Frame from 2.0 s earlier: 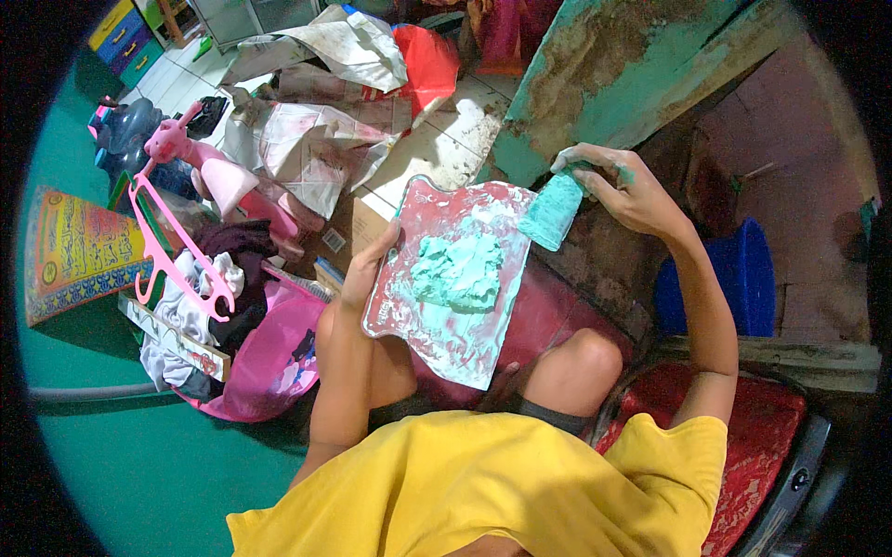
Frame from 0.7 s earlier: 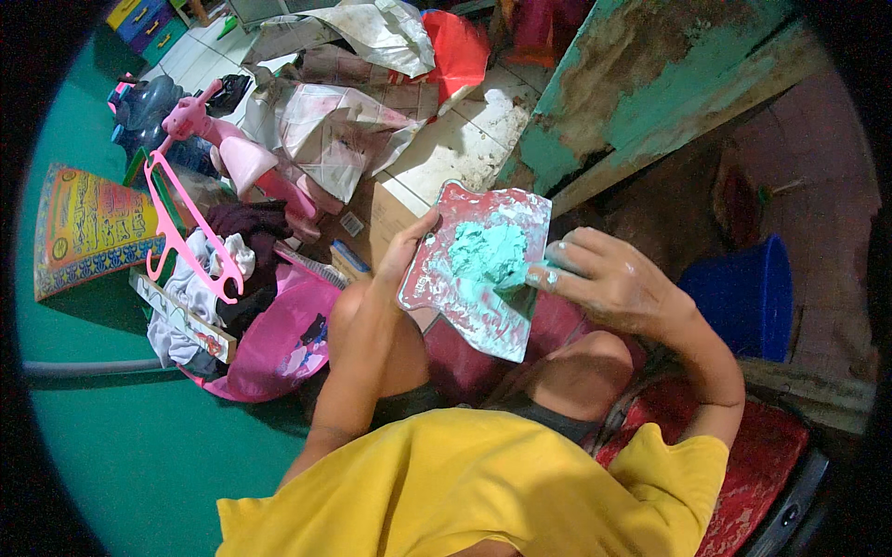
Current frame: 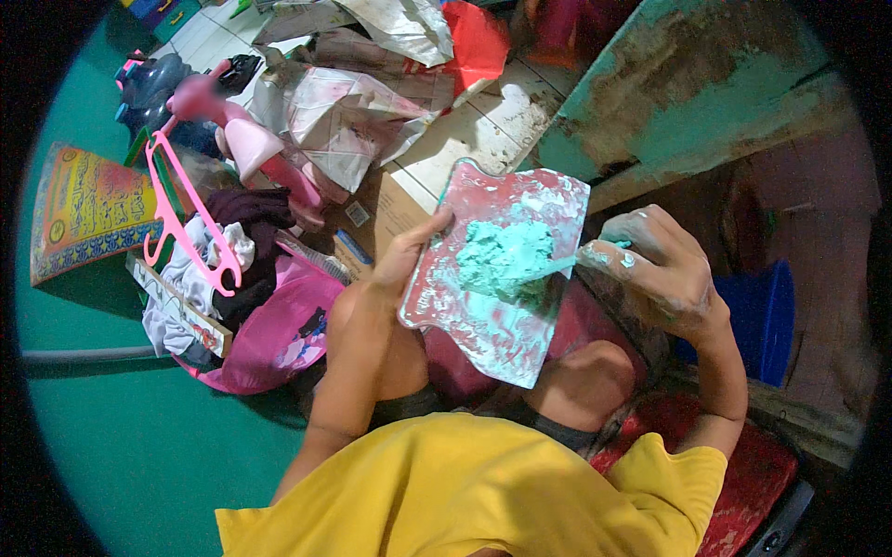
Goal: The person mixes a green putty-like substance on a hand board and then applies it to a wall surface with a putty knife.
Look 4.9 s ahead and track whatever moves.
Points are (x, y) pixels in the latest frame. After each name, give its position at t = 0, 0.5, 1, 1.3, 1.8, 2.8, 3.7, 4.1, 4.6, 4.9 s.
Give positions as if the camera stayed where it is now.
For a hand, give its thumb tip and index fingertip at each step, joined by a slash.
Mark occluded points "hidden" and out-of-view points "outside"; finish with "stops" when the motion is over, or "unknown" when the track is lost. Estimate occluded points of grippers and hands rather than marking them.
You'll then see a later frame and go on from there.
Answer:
reddish hand board with green putty: (498, 267) (475, 244) (468, 178) outside hidden hidden hidden hidden hidden hidden
putty knife coated in green putty: (560, 265) (536, 247) (594, 144) hidden hidden hidden hidden hidden hidden hidden
left hand: (437, 207)/(472, 208) (422, 204)/(447, 206) (371, 125)/(427, 123) unknown
right hand: (614, 274)/(590, 249) (584, 262)/(557, 243) (609, 95)/(573, 107) unknown

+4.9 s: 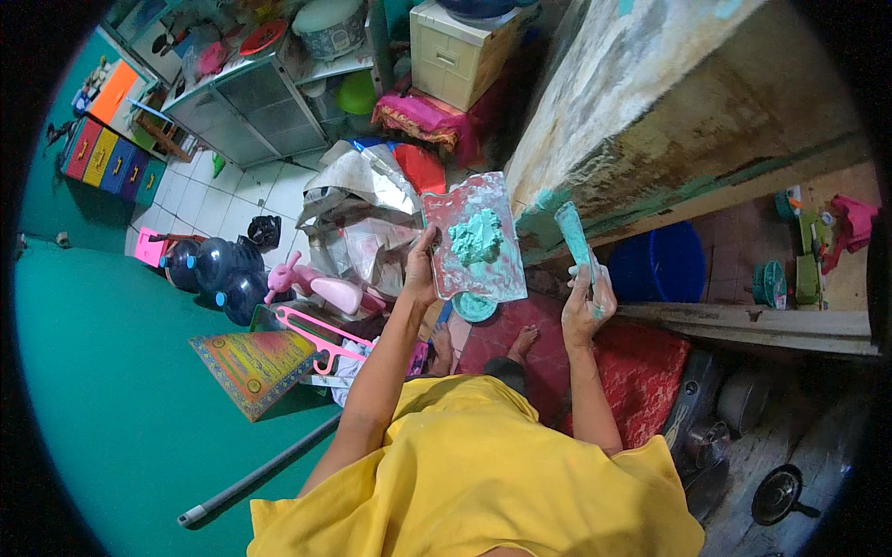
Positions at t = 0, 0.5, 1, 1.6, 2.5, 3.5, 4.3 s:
reddish hand board with green putty: (474, 240) (482, 236) (486, 231) (477, 206) (450, 214) (407, 378) (367, 357)
putty knife coated in green putty: (576, 241) (576, 236) (582, 251) (576, 285) (568, 285) (375, 257) (496, 289)
left hand: (431, 225)/(450, 221) (425, 216)/(461, 209) (425, 200)/(465, 196) (432, 204)/(454, 202) (429, 245)/(441, 236) (424, 402)/(421, 397) (394, 367)/(387, 366)
right hand: (584, 264)/(584, 253) (582, 267)/(585, 259) (595, 280)/(600, 270) (589, 310)/(594, 300) (581, 316)/(583, 303) (402, 265)/(384, 256) (512, 292)/(506, 289)

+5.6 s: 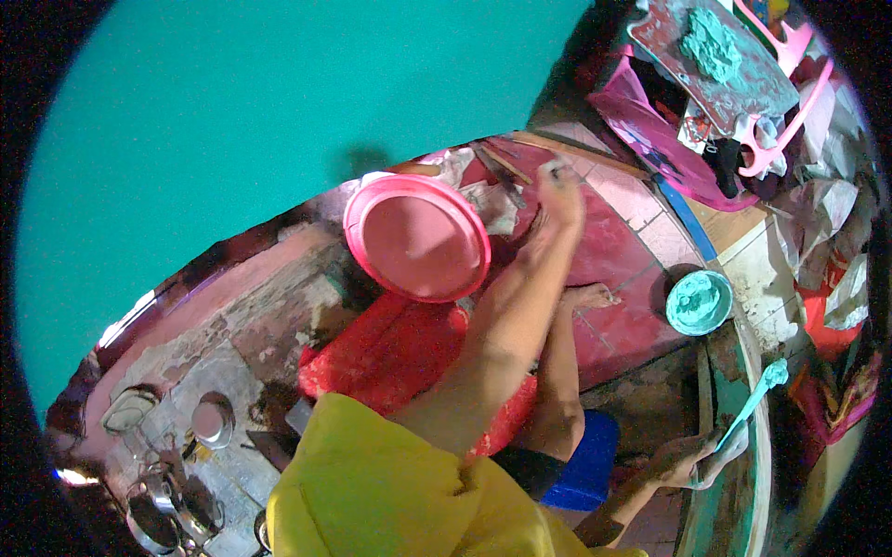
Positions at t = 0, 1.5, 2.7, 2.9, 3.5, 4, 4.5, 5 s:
putty knife coated in green putty: (750, 404) (733, 431) (725, 430) (724, 430) (740, 461) (717, 434) (710, 412) (710, 405)
long flat gray stick: (499, 173) (476, 206) (517, 216) (520, 218) (537, 244) (541, 193) (541, 193) (559, 171)
left hand: (565, 169)/(557, 163) (516, 235)/(518, 227) (528, 256)/(528, 247) (534, 261)/(533, 250) (563, 316)/(555, 290) (555, 240)/(548, 233) (548, 211)/(542, 209) (550, 167)/(545, 176)
right hand: (722, 436)/(735, 424) (700, 463)/(714, 455) (698, 461)/(708, 449) (698, 458)/(710, 449) (705, 491)/(717, 480) (694, 458)/(701, 452) (687, 436)/(686, 436) (690, 426)/(692, 423)

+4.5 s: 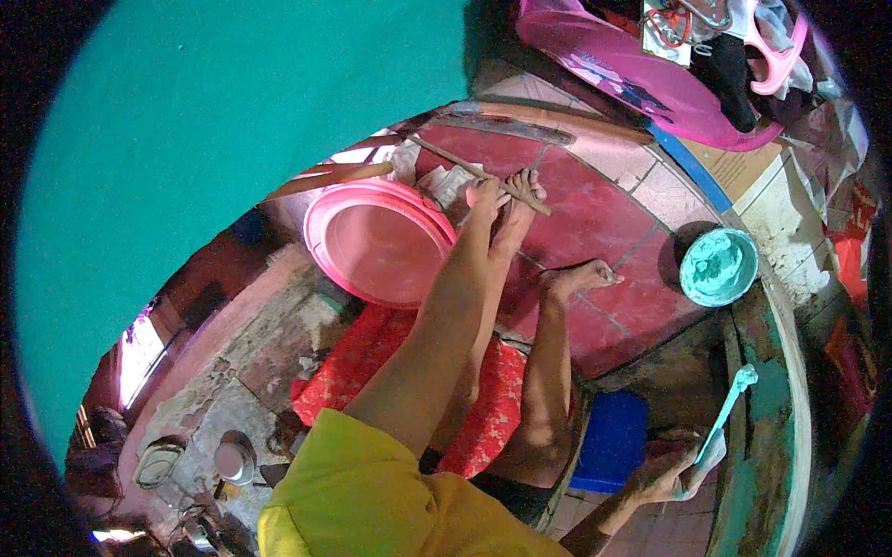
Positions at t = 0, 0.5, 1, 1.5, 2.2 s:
putty knife coated in green putty: (726, 411) (726, 406) (728, 405) outside hidden
long flat gray stick: (506, 127) (503, 129) (498, 163) (546, 251) hidden
left hand: (504, 177)/(498, 175) (497, 125)/(496, 136) (518, 164)/(520, 160) (549, 317)/(554, 284) unknown
right hand: (697, 446)/(698, 440) (699, 438)/(704, 427) (697, 442)/(698, 432) outside unknown

